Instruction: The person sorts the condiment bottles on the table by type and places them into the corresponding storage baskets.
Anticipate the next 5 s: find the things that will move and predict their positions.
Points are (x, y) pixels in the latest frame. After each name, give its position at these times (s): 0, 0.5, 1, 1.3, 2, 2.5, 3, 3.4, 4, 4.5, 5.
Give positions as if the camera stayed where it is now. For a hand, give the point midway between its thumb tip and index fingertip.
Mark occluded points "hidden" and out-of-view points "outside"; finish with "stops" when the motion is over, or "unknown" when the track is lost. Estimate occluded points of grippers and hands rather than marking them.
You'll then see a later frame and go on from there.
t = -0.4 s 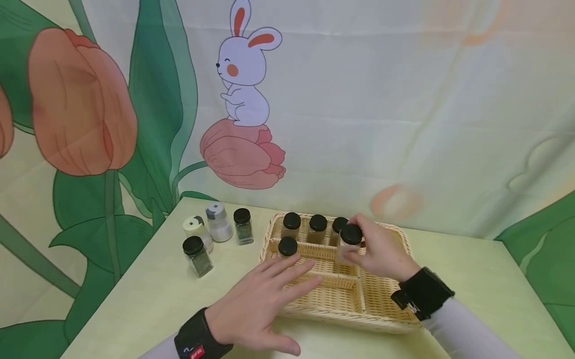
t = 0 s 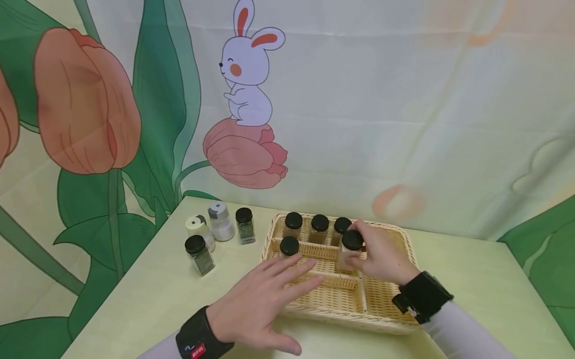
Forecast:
right hand: (345, 245) (339, 256) (338, 256) (338, 257) (339, 258) (338, 259) (338, 258) (338, 257) (341, 253) (348, 257) (357, 276)

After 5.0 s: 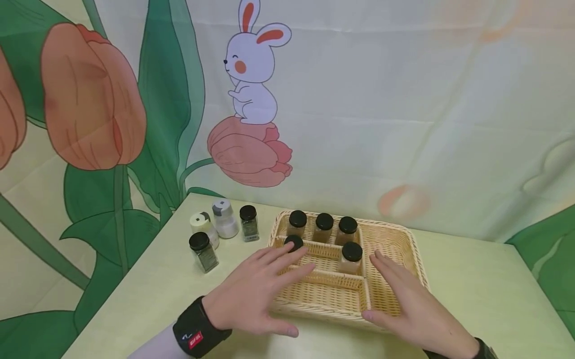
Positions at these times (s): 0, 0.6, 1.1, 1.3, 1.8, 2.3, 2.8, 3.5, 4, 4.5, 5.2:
black-lidded jar of green herbs: (204, 252) (204, 252) (204, 252) (204, 252) (213, 253) (214, 253) (216, 253) (227, 243) (237, 238) (245, 237) (262, 242)
left hand: (306, 292) (264, 245) (226, 233) (217, 234) (212, 238) (213, 241) (215, 244) (224, 233) (231, 228) (239, 227) (254, 231)
right hand: (361, 277) (355, 301) (351, 314) stops

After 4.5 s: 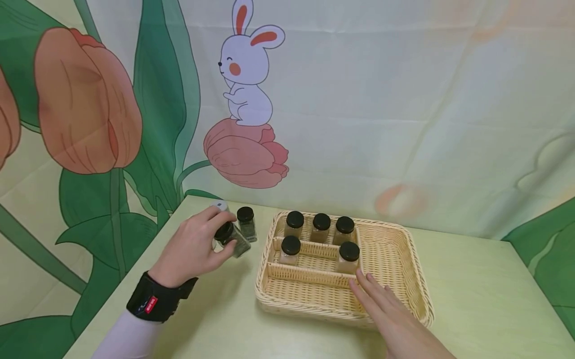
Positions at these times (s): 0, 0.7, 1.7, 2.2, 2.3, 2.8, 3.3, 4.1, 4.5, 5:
black-lidded jar of green herbs: (233, 239) (248, 245) (289, 247) (313, 253) (316, 255) (334, 269) (336, 275) (337, 279) stops
left hand: (236, 229) (251, 232) (273, 245) (295, 249) (300, 250) (331, 261) (337, 268) (341, 276) (341, 278) (344, 280)
right hand: (346, 314) (349, 313) (351, 307) (348, 293) (346, 289) (333, 272) (327, 275) (326, 279) stops

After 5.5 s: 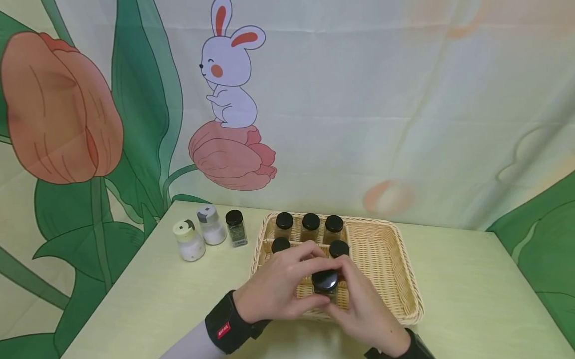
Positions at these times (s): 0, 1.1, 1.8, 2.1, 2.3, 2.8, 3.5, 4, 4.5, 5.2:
black-lidded jar of green herbs: (326, 284) (338, 277) (343, 280) (343, 282) (342, 284) stops
left hand: (335, 279) (308, 254) (262, 217) (248, 214) (246, 214) (244, 218) stops
right hand: (318, 280) (330, 274) (331, 275) (332, 277) stops

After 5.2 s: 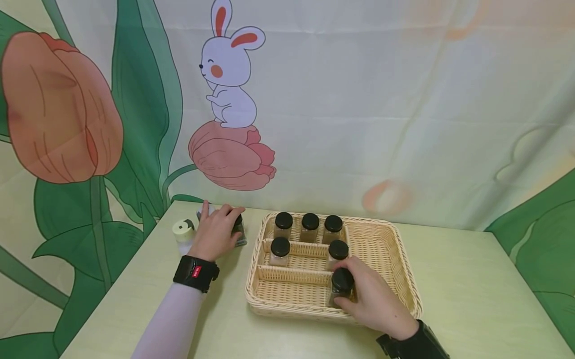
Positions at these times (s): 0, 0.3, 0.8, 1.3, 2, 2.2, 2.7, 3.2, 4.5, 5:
black-lidded jar of dark green herbs: (238, 227) (238, 227) (238, 227) (238, 227) (238, 224) (240, 224) (246, 232) (250, 246) (267, 272) (272, 278)
left hand: (244, 219) (244, 220) (245, 220) (244, 219) (245, 214) (247, 214) (253, 221) (259, 237) (276, 268) (278, 274)
right hand: (330, 280) (331, 279) (332, 278) (333, 278) (331, 275) (332, 274) (338, 284) (345, 298) (346, 323) (344, 326)

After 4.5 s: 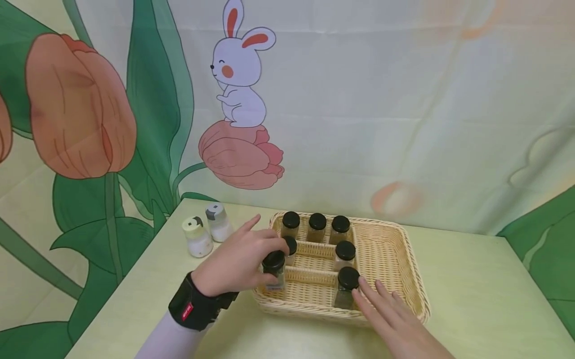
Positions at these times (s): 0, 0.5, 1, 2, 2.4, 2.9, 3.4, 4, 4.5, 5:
left hand: (283, 267) (285, 273) (285, 275) (283, 278) (282, 277) (284, 276) (284, 277) (286, 269) (269, 233) (245, 217)

